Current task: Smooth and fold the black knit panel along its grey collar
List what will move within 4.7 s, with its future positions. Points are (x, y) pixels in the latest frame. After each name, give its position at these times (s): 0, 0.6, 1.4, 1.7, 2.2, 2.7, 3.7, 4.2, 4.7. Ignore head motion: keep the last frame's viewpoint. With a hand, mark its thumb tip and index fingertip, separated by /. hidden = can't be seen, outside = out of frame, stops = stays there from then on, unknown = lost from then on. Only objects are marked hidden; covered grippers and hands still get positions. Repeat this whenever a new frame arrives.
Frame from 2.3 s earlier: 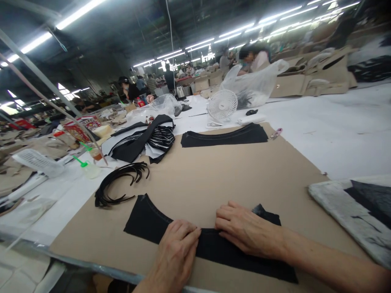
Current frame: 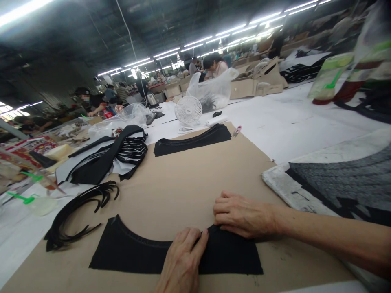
black curved knit panel: (176, 257) (171, 257) (171, 260) (170, 260) (171, 259) (169, 256) stops
left hand: (194, 250)/(209, 231) (198, 247)/(214, 226) (207, 241)/(220, 224) (213, 232)/(226, 224) (212, 240)/(225, 217) (213, 238)/(228, 215) (217, 235)/(230, 216) stops
right hand: (222, 227)/(227, 228) (227, 226)/(216, 219) (231, 222)/(220, 217) (231, 220)/(230, 218) (235, 215)/(230, 219) (239, 215)/(234, 219) (239, 215)/(232, 217) (252, 209)/(233, 206) (251, 220)/(241, 221)

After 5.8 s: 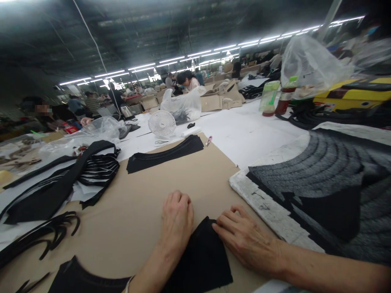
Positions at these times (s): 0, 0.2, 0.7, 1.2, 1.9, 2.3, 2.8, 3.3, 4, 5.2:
black curved knit panel: (137, 286) (137, 287) (140, 285) (139, 285) (139, 283) (141, 279) (140, 281) (136, 290) outside outside
left hand: (189, 206)/(193, 208) (191, 234)/(202, 229) (194, 255)/(207, 231) (199, 253)/(208, 231) (191, 255)/(202, 225) (195, 252)/(204, 225) (202, 250)/(206, 227) (203, 251)/(207, 228) (202, 262)/(202, 238) (164, 287)/(155, 259)
right hand: (226, 232)/(215, 233) (221, 231)/(217, 233) (216, 218)/(212, 222) (209, 213)/(212, 220) (209, 221)/(208, 224) (213, 223)/(208, 224) (217, 216)/(208, 216) (230, 220)/(207, 213) (214, 240)/(197, 221) unknown

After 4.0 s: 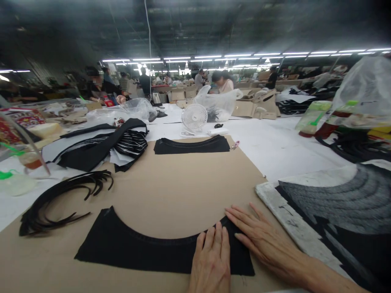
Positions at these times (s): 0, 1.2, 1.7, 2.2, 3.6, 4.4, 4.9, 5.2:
black curved knit panel: (166, 255) (156, 261) (137, 258) (171, 191) (219, 150) stops
left hand: (224, 249)/(226, 229) (185, 257)/(181, 232) (139, 239)/(143, 221) (145, 188)/(151, 184) (253, 198)/(261, 198) outside outside outside

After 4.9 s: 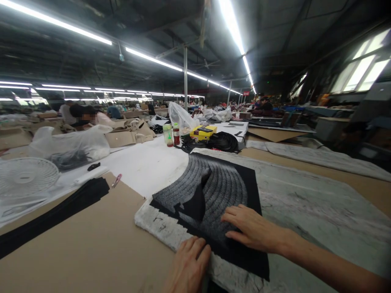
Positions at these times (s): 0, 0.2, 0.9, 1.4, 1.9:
black curved knit panel with grey edge: (251, 192) (251, 192) (254, 199) (267, 175) (306, 126)
left hand: (203, 259)/(214, 248) (220, 279)/(235, 254) (212, 274)/(224, 248) (222, 254)/(225, 245) (224, 254)/(225, 247)
right hand: (230, 236)/(226, 229) (254, 269)/(249, 249) (255, 245)/(255, 250) (290, 154)/(284, 160) (341, 81)/(315, 89)

